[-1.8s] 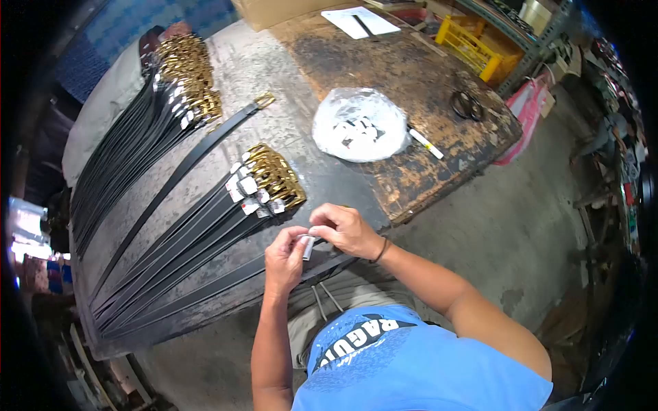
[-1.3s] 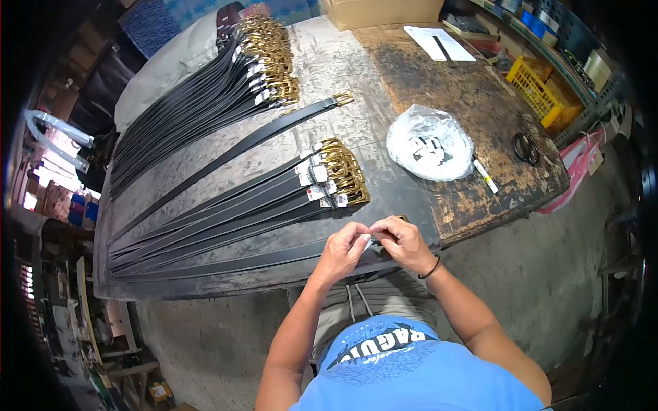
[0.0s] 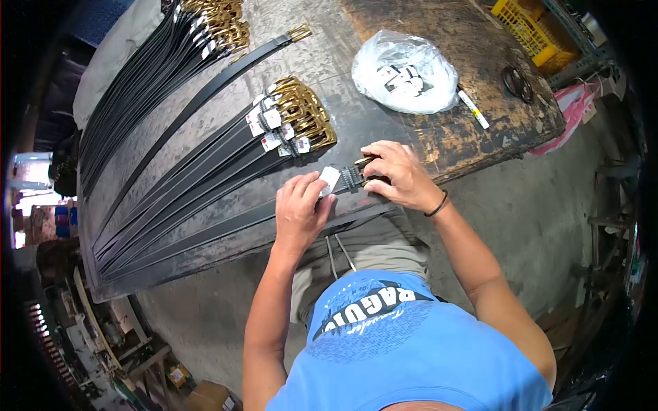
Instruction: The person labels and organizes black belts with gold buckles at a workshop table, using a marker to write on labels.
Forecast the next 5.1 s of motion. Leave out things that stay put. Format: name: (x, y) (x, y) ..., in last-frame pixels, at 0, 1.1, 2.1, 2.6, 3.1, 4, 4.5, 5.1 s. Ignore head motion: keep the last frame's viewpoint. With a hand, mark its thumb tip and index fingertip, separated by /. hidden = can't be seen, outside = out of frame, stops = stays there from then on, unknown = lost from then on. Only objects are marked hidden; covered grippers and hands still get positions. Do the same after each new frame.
black belt with gold buckle: (231, 224) (230, 225) (232, 223) (219, 173) (181, 175) (198, 164) (198, 164) hidden
black belt with gold buckle: (181, 109) (181, 109) (181, 109) (181, 109) (181, 109) (181, 109) (187, 125) (205, 211)
small white hang tag: (329, 180) (337, 179) (355, 174) (363, 107) (457, 78) (274, 98) (274, 98) hidden
left hand: (328, 198)/(324, 184) (330, 196)/(334, 184) (346, 195)/(339, 171) (185, 201)/(178, 181) (235, 162)/(218, 137) (169, 201)/(147, 192) (166, 200)/(151, 192) (158, 198)/(128, 199)
right hand: (371, 186)/(374, 174) (370, 186)/(376, 178) (371, 188)/(375, 179) (394, 120)/(374, 96) (489, 91)/(464, 69) (280, 47)/(279, 42) (294, 50)/(281, 40) (223, 187)/(201, 185)

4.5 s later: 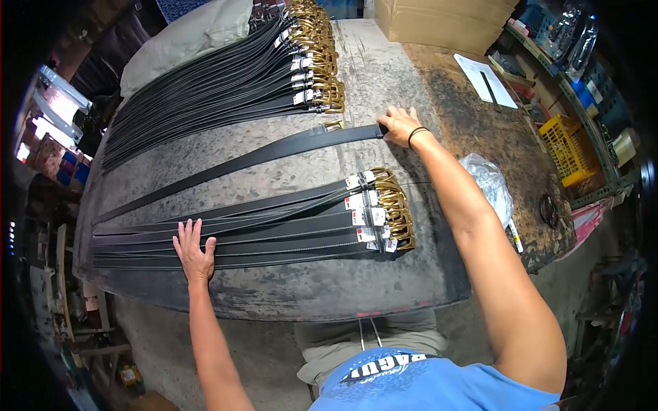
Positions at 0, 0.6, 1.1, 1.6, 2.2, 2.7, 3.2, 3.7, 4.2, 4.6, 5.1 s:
black belt with gold buckle: (247, 160) (248, 259) (334, 291) (316, 282) (321, 289) (343, 293) (369, 304) (308, 296) (285, 294) (278, 293) (271, 289)
left hand: (215, 237)/(197, 219) (219, 239)/(185, 227) (281, 305)/(262, 287) (328, 303)/(319, 284) (312, 288)/(303, 281) (332, 301)/(330, 291) (411, 325)/(412, 320) (370, 309)/(365, 309) (404, 291)/(397, 290) (407, 296)/(399, 292) (404, 293)/(404, 288)
right hand: (389, 139)/(379, 122) (381, 294)/(379, 295) (502, 278)/(500, 263) (501, 211)/(499, 204) (489, 178)/(485, 178) (518, 239)/(521, 237) (444, 324)/(448, 317) (445, 293)/(451, 286) (433, 287)/(437, 282) (440, 287)/(445, 282) (420, 295)/(421, 290)

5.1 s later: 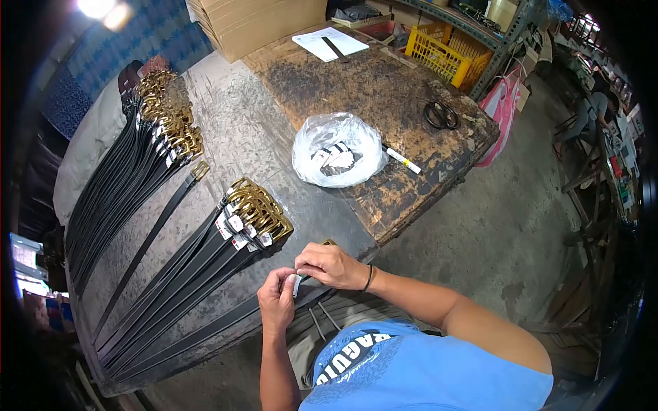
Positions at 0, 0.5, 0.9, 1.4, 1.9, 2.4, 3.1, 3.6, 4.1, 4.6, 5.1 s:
black belt with gold buckle: (224, 322) (224, 322) (224, 322) (224, 322) (229, 317) (230, 318) (224, 319) (231, 317) (232, 314) (194, 279) (167, 273)
small white hang tag: (296, 285) (300, 287) (303, 286) (298, 279) (291, 275) (291, 271) (299, 269) (306, 266) (311, 261) (281, 207) (373, 138)
left hand: (293, 275)/(293, 270) (297, 275)/(296, 275) (297, 274)/(295, 273) (290, 267)/(288, 262) (285, 274)/(274, 265) (291, 290)/(286, 278) (293, 284)/(290, 275) (308, 278)/(291, 261) (310, 279)/(294, 264) (175, 302)/(166, 286) (199, 259)/(182, 243)
right hand: (304, 271)/(301, 266) (309, 271)/(299, 262) (308, 273)/(297, 263) (308, 260)/(299, 252) (323, 254)/(316, 250) (326, 268)/(323, 258) (327, 266)/(325, 256) (327, 267)/(325, 253) (326, 269)/(320, 253) (311, 208)/(292, 206) (401, 138)/(388, 131)

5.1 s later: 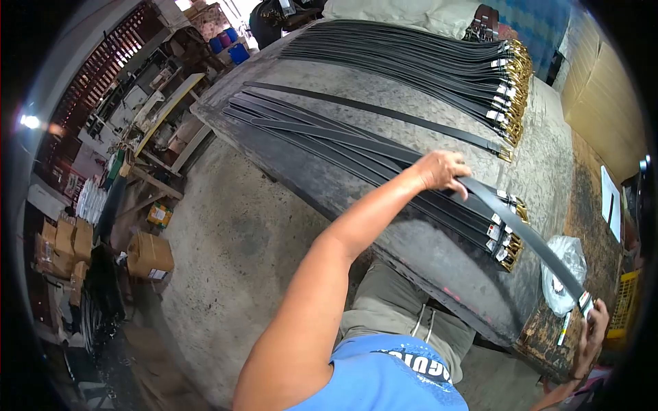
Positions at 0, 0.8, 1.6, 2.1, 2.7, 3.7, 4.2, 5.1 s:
black belt with gold buckle: (411, 157) (398, 144) (413, 166) (402, 165) (402, 165) hidden hidden hidden
black belt with gold buckle: (382, 111) (382, 111) (382, 111) (391, 120) (386, 113) (410, 239) (415, 245) (426, 255)
small white hang tag: (586, 304) (561, 249) (510, 204) (509, 201) (509, 201) hidden hidden hidden
left hand: (465, 199)/(467, 173) (410, 162)/(413, 140) (378, 154)/(372, 132) (390, 159)/(380, 134) (390, 158)/(375, 126) (369, 210)/(382, 201) (405, 246)/(404, 223) (440, 238)/(432, 241)
right hand: (588, 323)/(592, 312) (563, 270)/(569, 258) (517, 223)/(521, 215) (511, 156)/(510, 148) (502, 155)/(502, 144) (527, 346)/(541, 339) (527, 339)/(537, 334) (529, 339)/(539, 334)

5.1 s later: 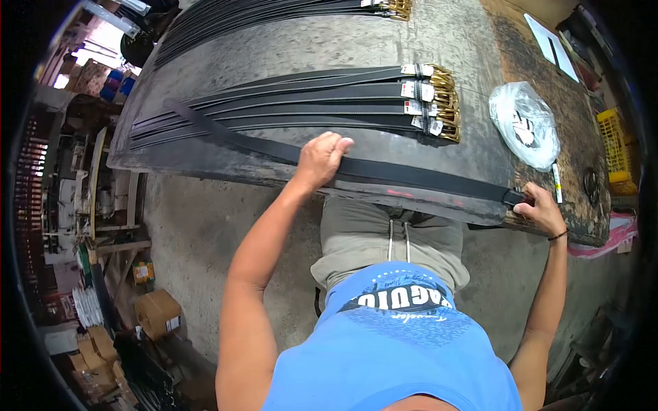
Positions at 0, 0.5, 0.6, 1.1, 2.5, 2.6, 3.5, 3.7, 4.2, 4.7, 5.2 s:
black belt with gold buckle: (350, 166) (316, 169) (321, 166) (402, 176) (177, 180) (177, 180) (252, 153) (258, 153) (271, 151) (284, 149) (332, 165)
white marker with yellow band: (557, 183) (557, 183) (557, 183) (562, 184) (264, 138) (269, 100) (219, 128) (218, 128) (217, 130) (217, 128) (353, 150)
black marker cap: hidden hidden hidden hidden (254, 165) (236, 157) (187, 147) (188, 147) (187, 147) (187, 148) (246, 165)
left hand: (352, 143)/(348, 150) (343, 156)/(325, 158) (347, 156)/(328, 155) (353, 155)/(332, 157) (261, 169)/(250, 170) (240, 163)/(230, 165) (190, 146)/(188, 152) (190, 146)/(187, 151) (190, 147)/(187, 152) (190, 147)/(188, 153) (191, 148)/(194, 147)
right hand: (520, 208)/(530, 199) (554, 208)/(560, 212) (560, 209)/(565, 214) (570, 198)/(571, 194) (257, 145)/(262, 140) (264, 94)/(265, 98) (213, 133)/(217, 129) (213, 134)/(218, 129) (211, 137)/(216, 131) (212, 133)/(216, 129) (331, 155)/(333, 142)

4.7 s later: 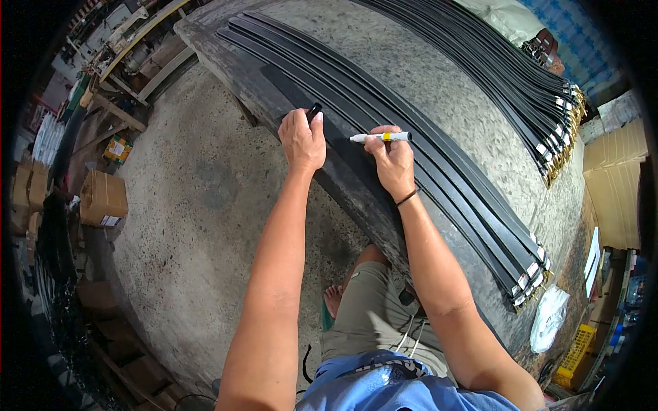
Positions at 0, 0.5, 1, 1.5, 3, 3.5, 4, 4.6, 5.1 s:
black belt with gold buckle: (386, 195) (396, 231) (442, 287) (442, 287) (457, 289) (462, 295) (471, 302) (505, 337) (491, 323)
small white hang tag: hidden hidden hidden hidden hidden hidden hidden (475, 389) (455, 370)
white marker with yellow band: (380, 137) (483, 294) (494, 372) (492, 392) (545, 365) stops
black marker cap: (314, 110) (410, 234) (485, 362) (482, 386) hidden hidden hidden hidden hidden
left hand: (321, 114)/(307, 115) (316, 115)/(316, 115) (486, 367)/(494, 352) (480, 394)/(486, 383) (474, 318)/(486, 307) (471, 314)/(483, 303) (473, 315)/(485, 304) (488, 368)/(493, 358) (477, 353)/(474, 351)
right hand: (371, 136)/(374, 133) (490, 302)/(497, 292) (502, 381)/(505, 374) (489, 397)/(498, 390) (557, 328)/(555, 328) (560, 320)/(558, 316) (586, 327)/(586, 324) (498, 379)/(501, 377) (517, 364)/(520, 364)

